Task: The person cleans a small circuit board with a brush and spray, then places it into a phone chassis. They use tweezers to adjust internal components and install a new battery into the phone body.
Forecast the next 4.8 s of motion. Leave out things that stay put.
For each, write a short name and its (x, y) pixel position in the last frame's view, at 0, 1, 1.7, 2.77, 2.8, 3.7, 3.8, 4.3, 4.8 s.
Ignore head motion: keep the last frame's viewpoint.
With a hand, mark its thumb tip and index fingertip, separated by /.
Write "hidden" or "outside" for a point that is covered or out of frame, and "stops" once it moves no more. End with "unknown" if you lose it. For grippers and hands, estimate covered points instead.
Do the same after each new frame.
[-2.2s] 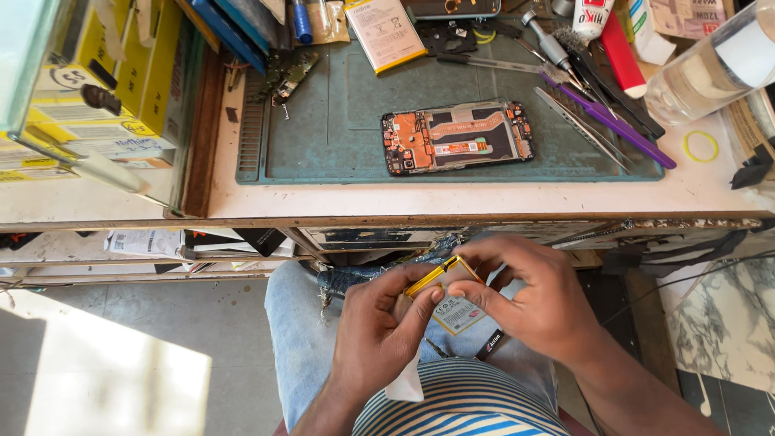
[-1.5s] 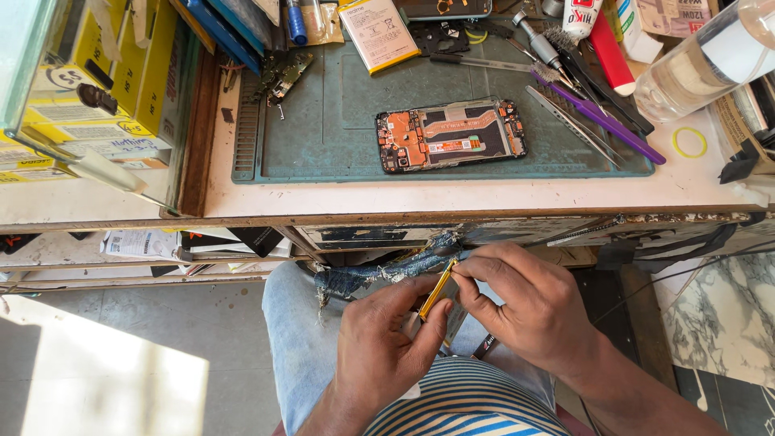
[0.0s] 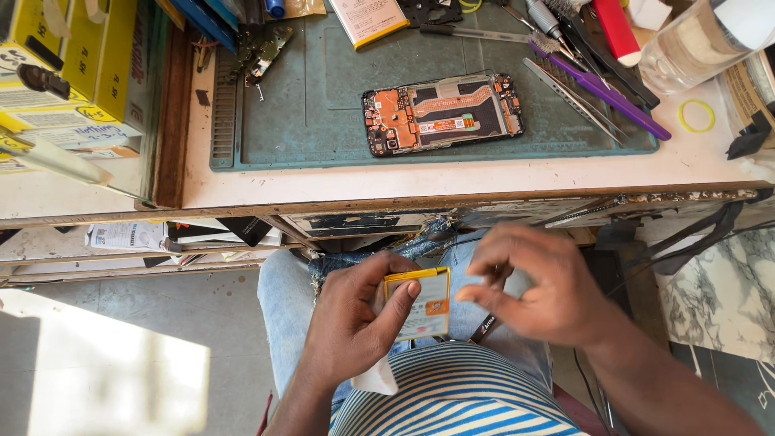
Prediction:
yellow-edged phone battery with orange sticker: (418, 304) (441, 305) (427, 319) (433, 312) (433, 312) (439, 294) stops
white translucent plastic wrapper: (375, 377) (403, 369) (409, 370) (407, 357) (407, 358) (402, 366) (398, 368) stops
left hand: (419, 282)/(415, 277) (434, 291)/(438, 244) (421, 270)/(414, 279) (423, 275)/(421, 285) (424, 275)/(422, 284) (427, 276)/(436, 259) (428, 280)/(435, 261) (430, 280)/(434, 263) (431, 281)/(435, 268)
right hand: (460, 292)/(474, 270) (466, 266)/(464, 259) (460, 280)/(446, 272) (437, 293)/(437, 270) (437, 291)/(437, 269) (444, 273)/(439, 260) stops

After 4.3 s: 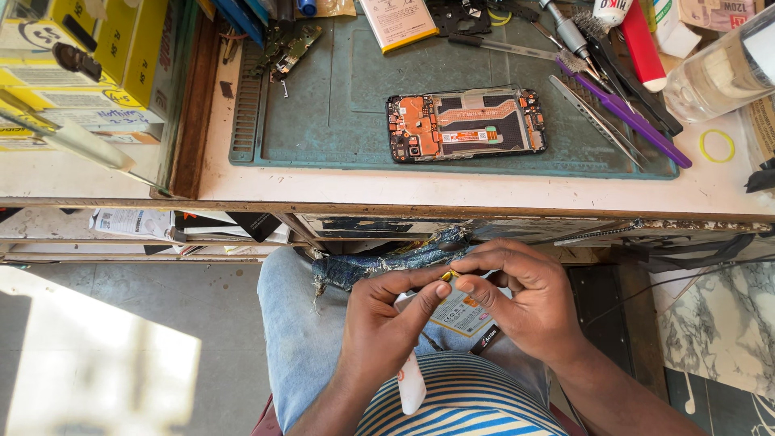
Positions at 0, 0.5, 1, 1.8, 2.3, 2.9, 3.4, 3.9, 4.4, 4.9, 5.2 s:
yellow-edged phone battery with orange sticker: (458, 308) (455, 308) (456, 291) (509, 69) (506, 107) (501, 120) (494, 121) (494, 119) (492, 121) (490, 112) (485, 123)
left hand: (446, 289)/(450, 272) (447, 290)/(451, 277) (436, 269)/(436, 254) (478, 176)/(462, 132) (484, 170)/(478, 146) (483, 169)/(473, 151) (479, 168)/(469, 153) (481, 167)/(470, 157) (481, 166)/(470, 155) (477, 167)/(465, 144) (474, 165)/(462, 148)
right hand: (462, 289)/(458, 266) (460, 286)/(456, 270) (443, 332)/(457, 258) (527, 70)/(512, 29) (518, 104)/(497, 74) (515, 121)/(495, 94) (508, 129)/(494, 85) (507, 129)/(496, 91) (505, 135)/(495, 111) (476, 100)/(475, 84) (443, 101)/(447, 93)

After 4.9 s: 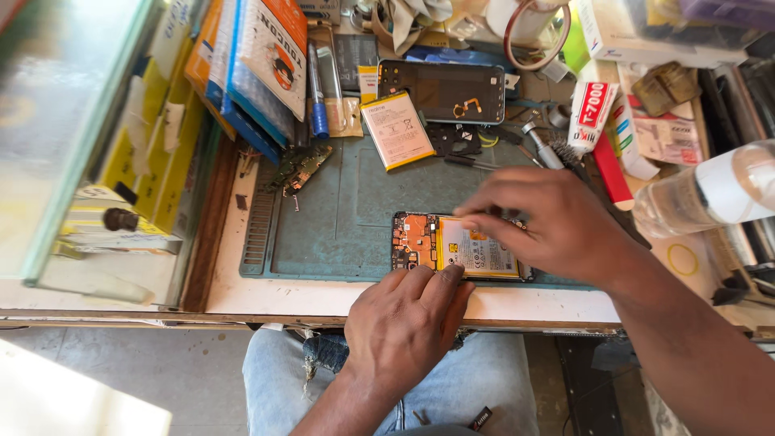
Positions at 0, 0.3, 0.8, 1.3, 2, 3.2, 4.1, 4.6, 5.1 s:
yellow-edged phone battery with orange sticker: (478, 247) (473, 249) (471, 245) (473, 247) (478, 251) (470, 255) (483, 277) stops
white translucent plastic wrapper: hidden hidden hidden hidden hidden hidden (406, 396) (278, 56) (263, 12)
left hand: (466, 291)/(455, 269) (464, 289)/(453, 271) (463, 289)/(451, 271) (464, 288)/(451, 271) (465, 289)/(454, 275) (458, 289)/(448, 274) (349, 182)/(336, 86) (353, 245)/(336, 199) (388, 262)/(390, 215)
right hand: (466, 231)/(464, 215) (435, 222)/(439, 213) (438, 219)/(441, 212) (437, 225)/(450, 213) (443, 226)/(452, 215) (432, 223)/(444, 214) (411, 288)/(420, 236) (388, 66)/(406, 11) (484, 301)/(457, 209)

